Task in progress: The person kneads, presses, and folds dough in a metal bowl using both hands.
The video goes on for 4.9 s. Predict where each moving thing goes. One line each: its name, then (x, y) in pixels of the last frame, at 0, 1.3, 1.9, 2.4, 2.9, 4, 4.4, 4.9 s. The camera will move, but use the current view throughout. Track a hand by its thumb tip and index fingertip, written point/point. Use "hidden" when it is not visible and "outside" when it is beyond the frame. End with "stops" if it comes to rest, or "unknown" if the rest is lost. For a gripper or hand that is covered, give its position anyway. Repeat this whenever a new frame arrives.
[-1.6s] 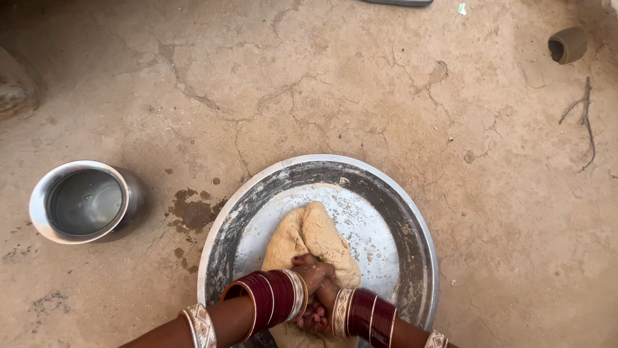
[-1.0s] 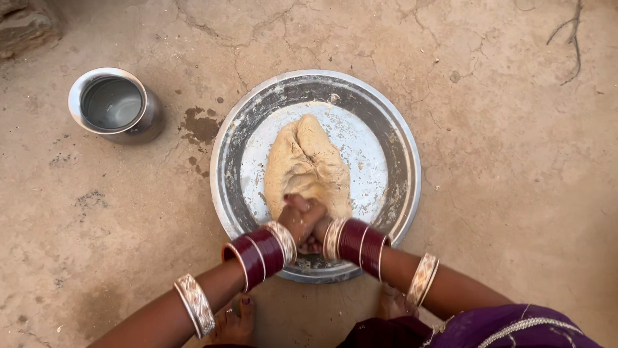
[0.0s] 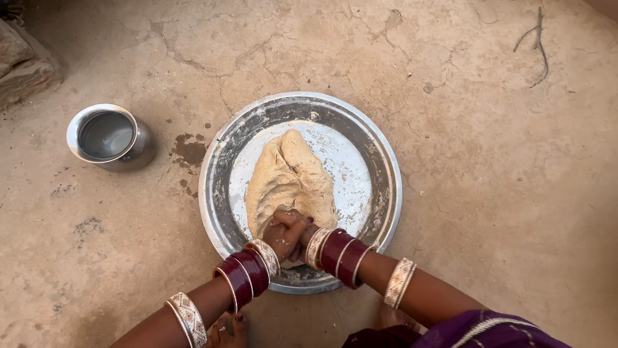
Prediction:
large lump of wheat dough: (292, 193) (297, 194) (295, 216) (302, 195) (300, 200) (294, 198) (295, 193) (287, 191)
left hand: (308, 217)/(308, 232) (333, 245)/(321, 246) (317, 202)/(325, 217) (303, 245)/(293, 253) (297, 206)/(295, 219) (279, 160)/(279, 178) (289, 162)/(283, 165) (333, 162)/(324, 168)
right hand: (281, 215)/(283, 232) (316, 245)/(311, 258) (312, 233)/(314, 244) (304, 252)/(303, 262) (287, 220)/(287, 237) (272, 192)/(277, 208) (262, 160)/(262, 176) (315, 176)/(311, 191)

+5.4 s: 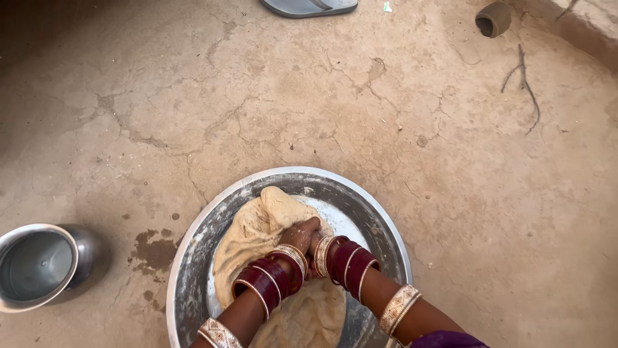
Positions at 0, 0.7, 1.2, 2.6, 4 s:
large lump of wheat dough: (280, 273) (287, 262) (297, 272) (295, 249) (303, 237)
left hand: (319, 222)/(321, 239) (310, 270)/(296, 273) (304, 235)/(303, 256) (301, 284)/(293, 293) (311, 308)/(306, 317)
right hand: (303, 248)/(307, 263) (278, 284)/(278, 272) (291, 243)/(287, 271) (280, 301)/(285, 317) (306, 303)/(298, 312)

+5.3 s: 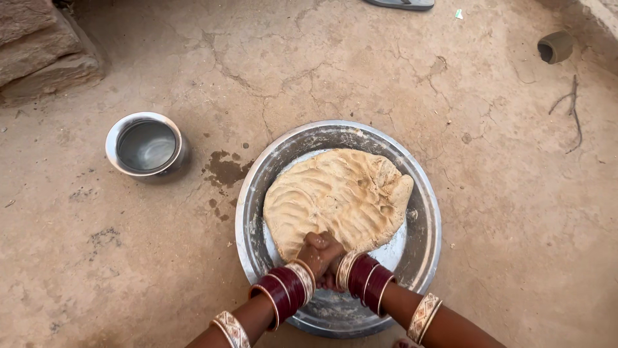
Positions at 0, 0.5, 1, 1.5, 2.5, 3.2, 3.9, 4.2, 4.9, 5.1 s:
large lump of wheat dough: (335, 205) (329, 200) (332, 179) (331, 192) (330, 183) (324, 191) (328, 188) (336, 183) (334, 185) (330, 187)
wide shallow metal bowl: (338, 228) (338, 228) (338, 228) (338, 228) (338, 228) (338, 228) (338, 228) (338, 228) (338, 228) (329, 215)
left hand: (339, 245)/(336, 254) (333, 240)/(332, 237) (339, 183)/(323, 198) (349, 217)/(344, 221) (363, 215)/(362, 214) (362, 212)/(350, 220) (354, 211)/(343, 216) (343, 228)/(351, 216) (305, 191)/(313, 223) (298, 192)/(306, 223)
right hand: (313, 253)/(314, 268) (307, 230)/(302, 239) (311, 178)/(308, 191) (321, 231)/(326, 246) (336, 203)/(331, 204) (332, 220)/(333, 239) (327, 216)/(329, 234) (321, 219)/(322, 233) (390, 237)/(362, 193) (376, 223)/(363, 191)

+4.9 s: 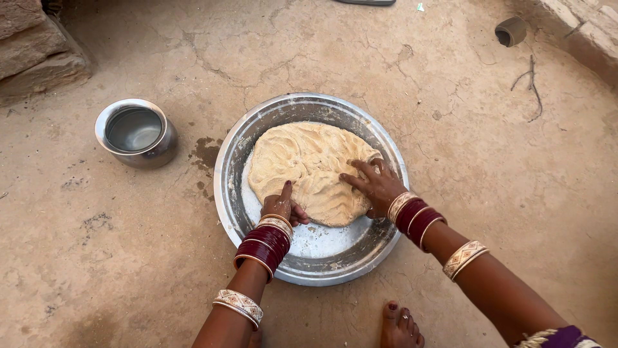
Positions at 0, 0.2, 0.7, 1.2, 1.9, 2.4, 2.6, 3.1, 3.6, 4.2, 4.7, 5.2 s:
large lump of wheat dough: (314, 172) (311, 175) (316, 178) (315, 184) (311, 205) (312, 188) (307, 185) (305, 207) (310, 195) (301, 213) (309, 194) (317, 221)
wide shallow metal bowl: (312, 189) (308, 192) (302, 189) (296, 192) stops
left hand: (287, 179)/(298, 210) (281, 183)/(292, 211) (294, 168)/(286, 189) (371, 172)/(365, 215) (313, 238)/(313, 246) (324, 229)/(312, 234) (342, 246)/(333, 247) (341, 224)/(342, 241) (331, 239)/(334, 227) (324, 213)/(317, 232) (323, 229)/(313, 231) (307, 219)/(300, 228)
right hand: (372, 215)/(342, 177) (358, 205)/(342, 176) (319, 237)/(330, 204) (346, 171)/(331, 204) (310, 240)/(306, 249) (301, 246)/(298, 252) (305, 261)/(302, 267) (311, 259)/(308, 263) (331, 260)/(328, 259) (320, 253)/(320, 254) (332, 268)/(332, 266) (305, 276)/(305, 276)

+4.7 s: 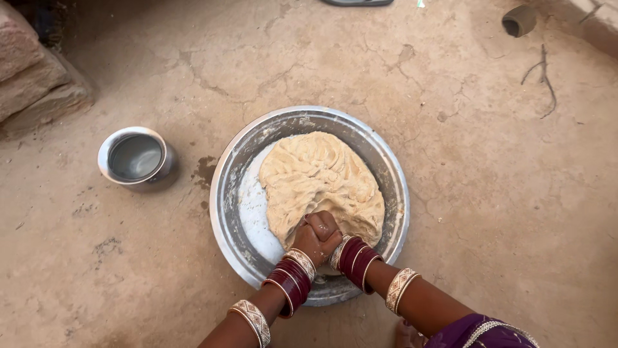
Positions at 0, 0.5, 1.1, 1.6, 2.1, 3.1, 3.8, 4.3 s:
large lump of wheat dough: (322, 198) (330, 225) (326, 194) (322, 207) (325, 193) (323, 196) (299, 191) (297, 189)
left hand: (336, 236)/(326, 237) (320, 225)/(313, 234) (328, 215)/(322, 224) (339, 259)/(338, 258) (342, 226)/(340, 241) (336, 184)/(329, 211) (292, 179)/(298, 207) (282, 180)/(307, 197)
right hand: (346, 271)/(346, 269) (319, 278)/(320, 278) (316, 252)/(313, 246) (314, 276)/(314, 281) (319, 238)/(321, 257) (321, 197)/(313, 165) (296, 200)/(275, 174) (287, 186)/(274, 180)

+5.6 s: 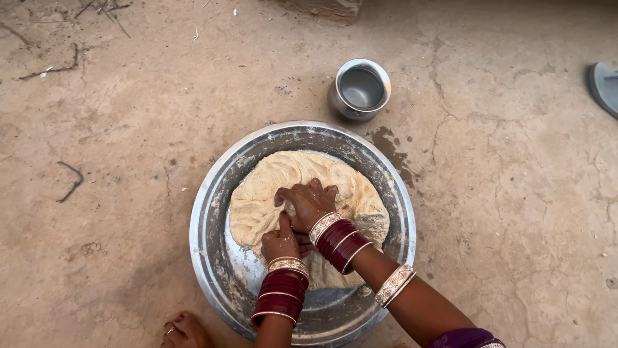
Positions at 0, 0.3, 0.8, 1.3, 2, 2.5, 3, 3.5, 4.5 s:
large lump of wheat dough: (311, 215) (234, 202) (186, 173) (185, 170) (182, 171) (166, 172) (182, 173) (184, 163) (190, 172)
left hand: (285, 209)/(304, 231) (200, 197)/(223, 216) (151, 184)/(195, 188) (152, 161)/(191, 174) (151, 156)/(182, 187) (179, 164)/(178, 201) (186, 153)/(192, 183) (199, 177)/(199, 199) (219, 170)/(216, 188)
right hand: (288, 220)/(284, 204) (208, 207)/(199, 193) (163, 193)/(153, 186) (159, 169)/(144, 167) (177, 144)/(177, 133) (167, 173)/(164, 181) (185, 169)/(176, 178) (164, 171)/(163, 162) (206, 179)/(213, 211)

